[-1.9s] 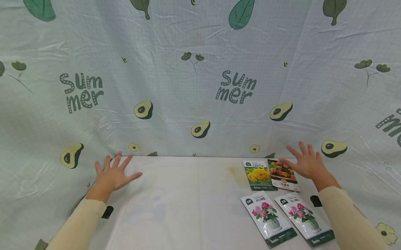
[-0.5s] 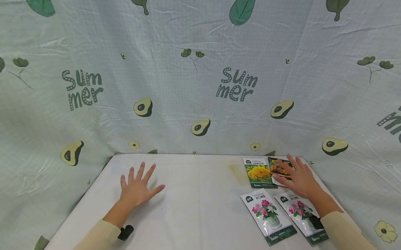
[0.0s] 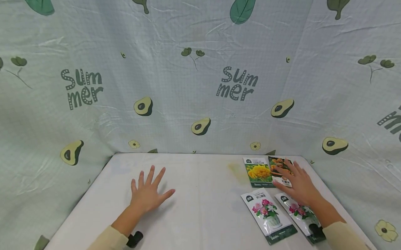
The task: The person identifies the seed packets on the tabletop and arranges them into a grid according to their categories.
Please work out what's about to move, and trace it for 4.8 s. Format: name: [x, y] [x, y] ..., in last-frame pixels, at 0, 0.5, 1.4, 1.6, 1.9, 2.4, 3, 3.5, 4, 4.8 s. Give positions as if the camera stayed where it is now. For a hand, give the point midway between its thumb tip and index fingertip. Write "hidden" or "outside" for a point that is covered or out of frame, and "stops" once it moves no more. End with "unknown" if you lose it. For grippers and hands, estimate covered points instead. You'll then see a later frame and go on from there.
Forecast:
left hand: [167, 179] [179, 185] [200, 194] [205, 196] unknown
right hand: [272, 175] [274, 182] [280, 190] [282, 193] [283, 196] [285, 200] [287, 204] [287, 207] stops

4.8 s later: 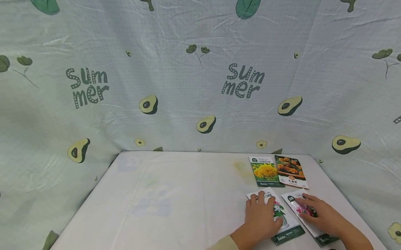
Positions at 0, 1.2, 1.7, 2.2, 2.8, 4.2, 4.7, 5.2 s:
white seed packet with pink flowers: [274, 215] [274, 215] [272, 214] [270, 215] [269, 215] [259, 215] [256, 215] [253, 215]
left hand: [277, 210] [282, 211] [280, 213] [276, 214] [275, 213] [267, 213] [263, 213] [260, 213]

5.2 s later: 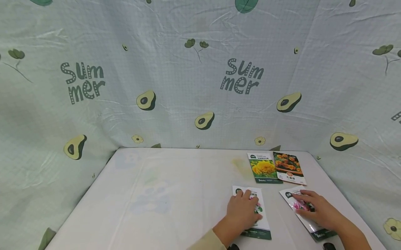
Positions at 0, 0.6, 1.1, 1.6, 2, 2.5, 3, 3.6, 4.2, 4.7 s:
white seed packet with pink flowers: [251, 212] [245, 212] [241, 213] [236, 213] [232, 213] [227, 213] [221, 214] [215, 215] [210, 215] [203, 215]
left hand: [258, 209] [253, 210] [249, 211] [244, 211] [238, 211] [234, 212] [227, 213] [221, 214] [217, 214] [211, 215]

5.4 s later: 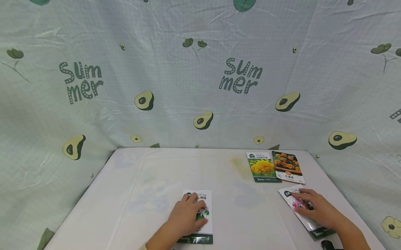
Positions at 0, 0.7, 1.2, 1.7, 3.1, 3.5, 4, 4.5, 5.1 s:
white seed packet with pink flowers: [308, 212] [308, 212] [308, 212] [308, 212] [302, 213] [300, 213] [297, 213] [294, 214] [290, 214]

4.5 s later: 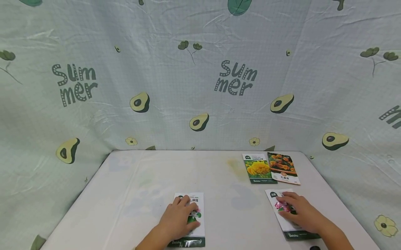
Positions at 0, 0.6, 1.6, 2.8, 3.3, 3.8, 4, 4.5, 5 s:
white seed packet with pink flowers: [290, 214] [286, 214] [277, 214] [266, 213] [261, 213] [257, 213] [256, 214] [253, 214] [250, 215]
right hand: [273, 206] [269, 206] [261, 207] [251, 207] [246, 206] [243, 206] [242, 206] [238, 207] [235, 208]

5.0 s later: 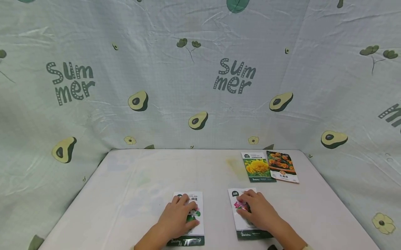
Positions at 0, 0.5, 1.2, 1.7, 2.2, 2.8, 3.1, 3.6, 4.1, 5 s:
white seed packet with pink flowers: [249, 213] [245, 214] [239, 215] [236, 216] stops
right hand: [234, 207] [230, 207] [224, 209] [221, 209] [219, 209] [218, 208] [218, 208] [219, 206] [228, 186] [242, 163]

